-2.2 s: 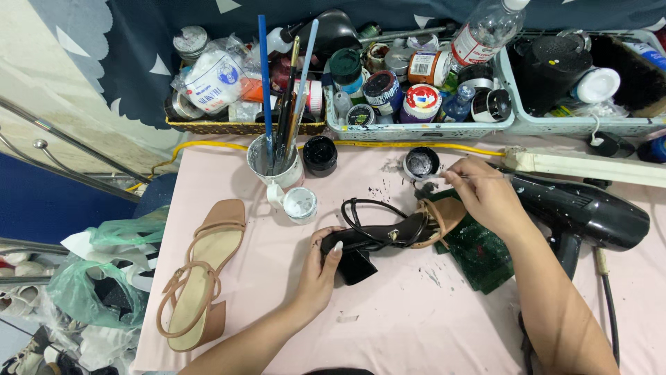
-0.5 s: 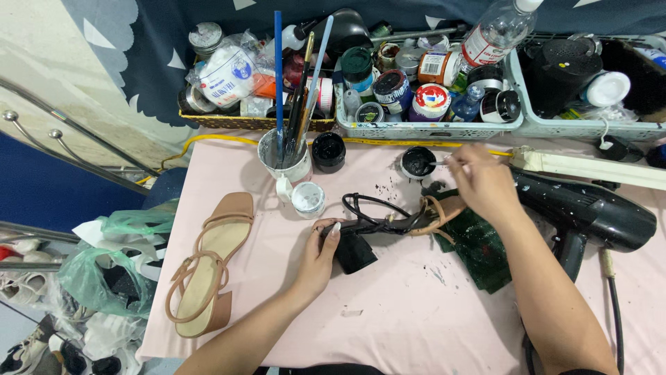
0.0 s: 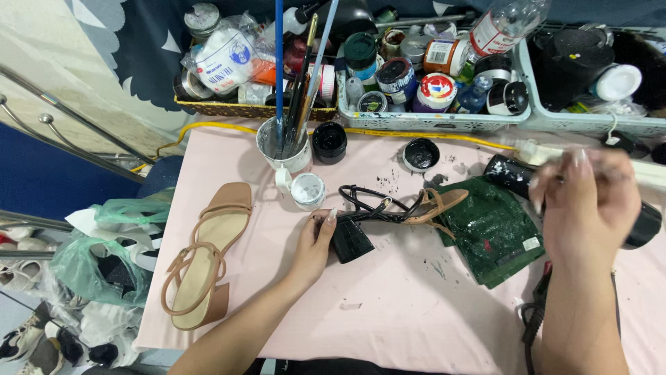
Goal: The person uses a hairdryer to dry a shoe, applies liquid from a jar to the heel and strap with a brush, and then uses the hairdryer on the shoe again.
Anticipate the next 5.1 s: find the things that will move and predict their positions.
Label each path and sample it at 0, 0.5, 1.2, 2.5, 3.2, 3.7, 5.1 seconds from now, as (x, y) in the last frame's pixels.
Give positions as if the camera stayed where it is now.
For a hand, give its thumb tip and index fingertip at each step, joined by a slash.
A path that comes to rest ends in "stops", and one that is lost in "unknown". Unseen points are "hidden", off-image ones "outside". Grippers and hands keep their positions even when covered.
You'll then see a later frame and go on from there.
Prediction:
thin clear-handled paintbrush: (567, 179) (508, 275) (473, 281) (466, 284) (499, 275) (496, 272) (502, 273)
right hand: (576, 164)/(577, 169) (480, 252)/(484, 253) (438, 251)/(446, 251) (443, 258)/(450, 261) (466, 240)/(475, 248) stops

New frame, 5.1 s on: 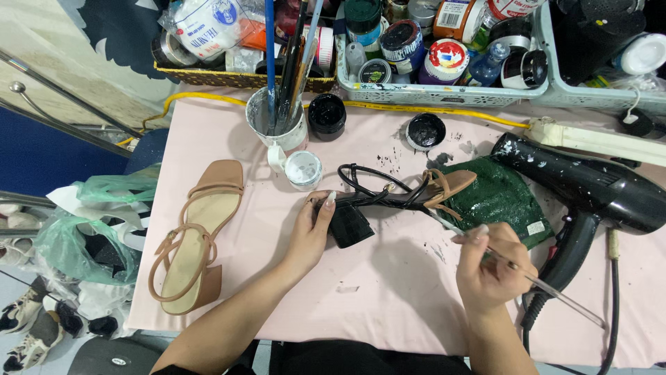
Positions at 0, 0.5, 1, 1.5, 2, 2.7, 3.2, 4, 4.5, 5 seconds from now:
thin clear-handled paintbrush: (510, 265) (471, 264) (474, 266) (520, 261) (520, 262) (530, 257) (508, 269) (510, 268) (524, 266) (525, 258)
right hand: (477, 227)/(480, 240) (452, 233)/(461, 243) (464, 230)/(469, 248) (484, 223)/(492, 233) (482, 228)/(489, 238) (499, 220)/(503, 230) (484, 233)/(494, 243) (486, 238)/(493, 246) (501, 239)/(510, 247) (498, 226)/(505, 239)

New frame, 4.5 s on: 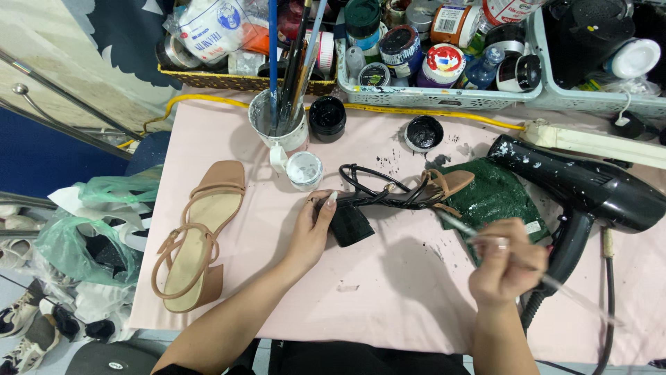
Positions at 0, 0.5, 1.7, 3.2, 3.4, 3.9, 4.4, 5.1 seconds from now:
thin clear-handled paintbrush: (520, 265) (521, 256) (521, 256) (572, 250) (562, 245) (523, 250) (480, 218) (473, 227)
left hand: (332, 200)/(338, 196) (331, 198)/(337, 196) (330, 200)/(335, 197) (349, 219)/(338, 180) (344, 209)/(340, 179) (345, 209)/(346, 186) (360, 239)/(347, 194) (362, 241)/(351, 196)
right hand: (497, 238)/(506, 246) (495, 226)/(502, 238) (498, 226)/(508, 234) (561, 231)/(568, 237) (539, 221)/(548, 230) (499, 228)/(511, 233) (449, 208)/(456, 207) (443, 214)/(453, 216)

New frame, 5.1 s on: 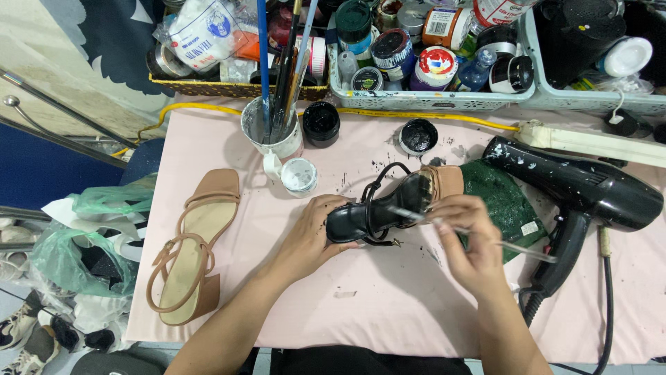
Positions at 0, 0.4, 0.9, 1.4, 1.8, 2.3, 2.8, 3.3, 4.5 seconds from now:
thin clear-handled paintbrush: (468, 232) (469, 239) (473, 247) (460, 253) (463, 249) (460, 253) (468, 248) (465, 251) (481, 237)
right hand: (438, 219)/(447, 221) (436, 226)/(443, 226) (437, 228)/(445, 232) (426, 233)/(435, 236) (440, 227)/(449, 231) (432, 237)/(438, 237) (436, 232)/(446, 235) (436, 233)/(447, 237) (448, 215)/(458, 217)

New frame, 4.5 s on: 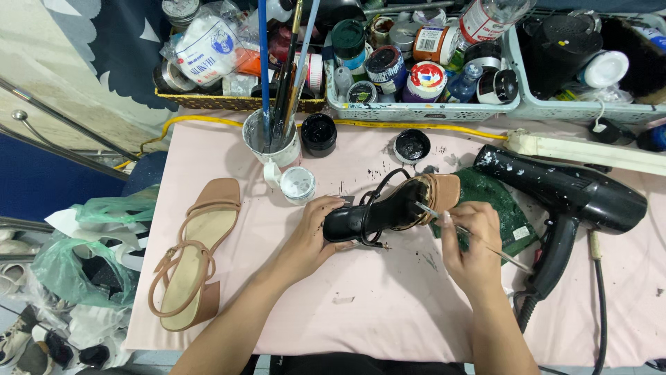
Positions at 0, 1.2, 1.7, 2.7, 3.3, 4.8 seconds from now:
partly black-painted tan sandal: (390, 211) (389, 211) (389, 211) (380, 204) stops
thin clear-handled paintbrush: (471, 236) (470, 237) (462, 234) (520, 242) (470, 233) (464, 243)
left hand: (352, 246)/(340, 203) (350, 247)/(340, 202) (350, 246)/(341, 201) (340, 225)/(326, 197) (349, 240)/(332, 200) (348, 237)/(329, 196)
right hand: (440, 217)/(449, 218) (441, 222)/(449, 225) (440, 216)/(448, 219) (513, 238)/(523, 233) (447, 220)/(454, 229) (540, 233)/(555, 237)

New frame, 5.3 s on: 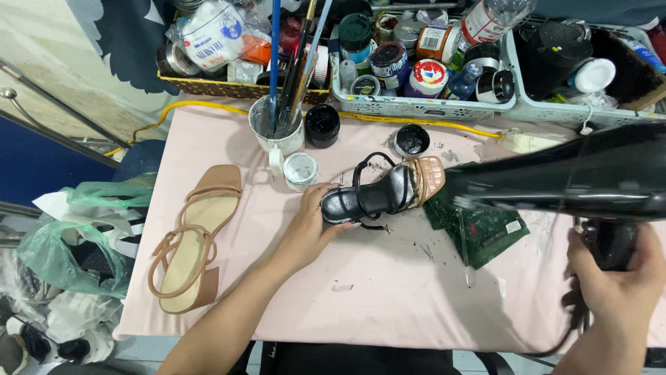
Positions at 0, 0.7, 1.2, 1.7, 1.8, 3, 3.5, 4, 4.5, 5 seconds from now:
black hairdryer: (593, 182) (560, 175) (557, 194) (550, 196) (552, 196) (561, 186) (522, 187) (561, 183) (522, 190) (556, 190)
left hand: (352, 227)/(332, 185) (352, 226)/(331, 179) (347, 221)/(334, 183) (346, 218)/(334, 183) (346, 217)/(335, 184) (336, 210)/(336, 187) (335, 206)/(336, 186) stops
right hand: (571, 243)/(592, 232) (553, 230)/(571, 209) (556, 244)/(574, 230) (545, 238)/(565, 226) (543, 235)/(566, 221) (557, 228)/(577, 222) (512, 223)/(535, 220) (561, 228)/(583, 217) (511, 229)/(534, 223) (551, 240)/(572, 225)

